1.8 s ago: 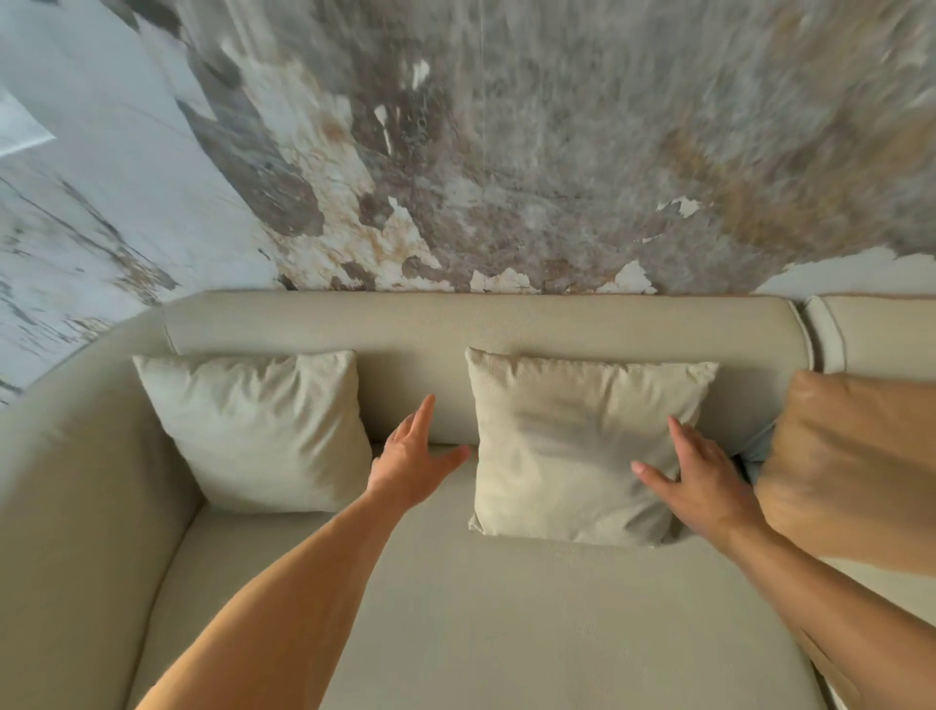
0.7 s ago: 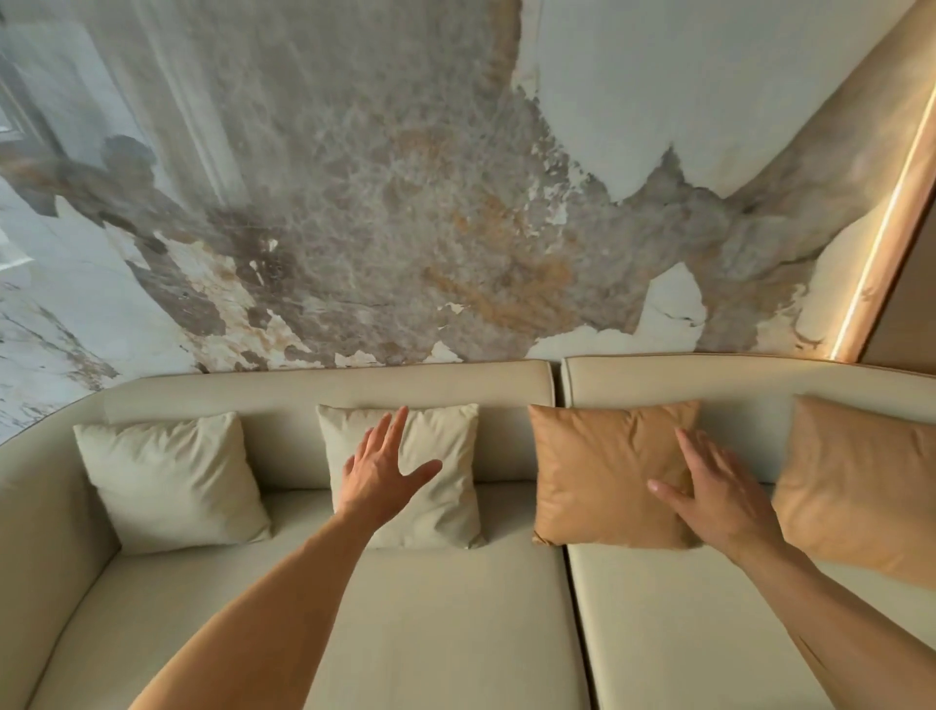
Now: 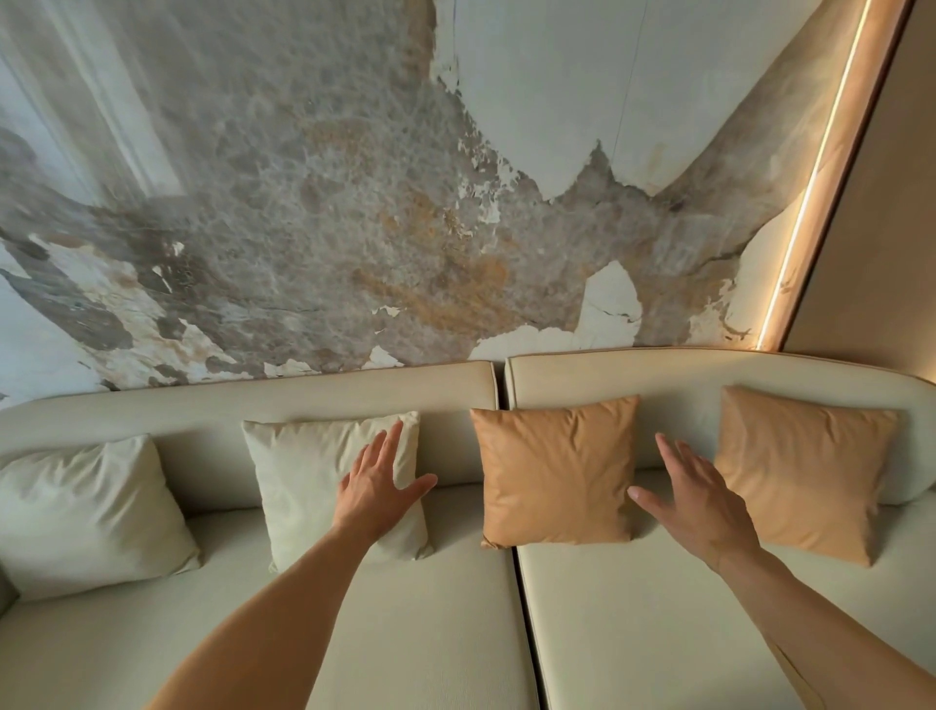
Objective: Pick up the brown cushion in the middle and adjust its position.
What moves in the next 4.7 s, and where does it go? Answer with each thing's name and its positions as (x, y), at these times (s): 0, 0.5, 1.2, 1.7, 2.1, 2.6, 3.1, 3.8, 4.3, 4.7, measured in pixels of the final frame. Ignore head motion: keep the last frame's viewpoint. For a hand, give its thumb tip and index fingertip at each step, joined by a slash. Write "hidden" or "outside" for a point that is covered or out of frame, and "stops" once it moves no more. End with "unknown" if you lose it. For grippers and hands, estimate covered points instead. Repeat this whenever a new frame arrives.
brown leather cushion: (556, 476) (556, 476) (556, 476) (564, 465) (566, 466) (562, 459) (569, 452) (571, 461) (565, 461) (563, 464)
left hand: (432, 472)/(395, 417) (469, 448)/(429, 403) (501, 460)/(470, 442) (476, 413)/(473, 410) (480, 415)/(478, 412) (492, 558)/(485, 546) (493, 536)/(489, 537) (532, 495)/(506, 461) stops
right hand: (629, 485)/(661, 432) (655, 445)/(676, 399) (631, 439)/(643, 422) (633, 399)/(641, 398) (633, 398)/(641, 401) (622, 552)/(633, 541) (634, 527)/(648, 533) (625, 488)/(617, 474) (609, 484)/(613, 469) (611, 487)/(620, 475)

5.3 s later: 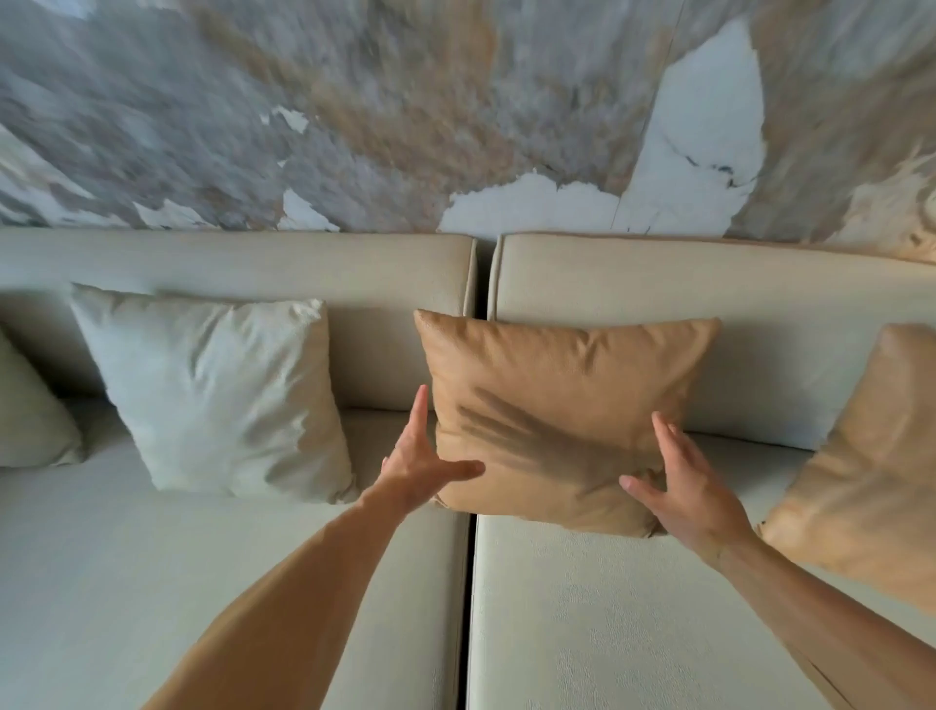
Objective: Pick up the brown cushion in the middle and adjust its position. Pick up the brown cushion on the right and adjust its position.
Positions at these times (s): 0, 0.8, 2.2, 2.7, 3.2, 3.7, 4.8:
brown leather cushion: (559, 422) (559, 422) (574, 413) (583, 418) (573, 421) stops
left hand: (489, 466)/(425, 382) (379, 482)/(286, 314) (509, 439)/(467, 396) (523, 437)/(470, 394) (514, 428)/(469, 409) (625, 415)/(544, 339) outside
right hand: (621, 473)/(660, 408) (665, 475)/(756, 351) (644, 447)/(666, 411) (645, 446)/(681, 419) (674, 456)/(722, 410) outside unknown

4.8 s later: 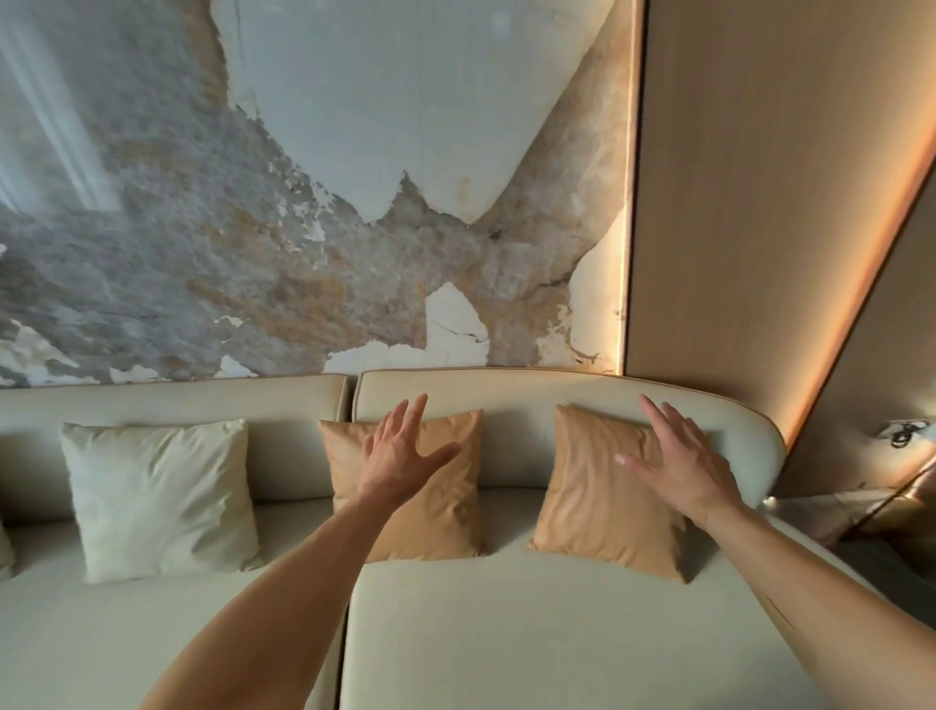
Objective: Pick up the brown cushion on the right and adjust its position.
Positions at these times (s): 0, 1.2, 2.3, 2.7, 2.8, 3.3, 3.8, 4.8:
brown leather cushion: (614, 490) (614, 490) (622, 471) (624, 470) (624, 470) (646, 475) stops
left hand: (457, 443)/(422, 394) (577, 455)/(553, 423) (556, 403)/(556, 400) (551, 463)/(542, 449) (565, 506)/(551, 473) (600, 515)/(579, 490) (600, 514)/(576, 489) (587, 517)/(570, 502)
right hand: (618, 452)/(646, 397) (741, 475)/(757, 453) (703, 423)/(710, 421) (690, 497)/(693, 481) (669, 530)/(675, 502) (681, 524)/(692, 501) (673, 523)/(696, 497) (674, 526)/(692, 500)

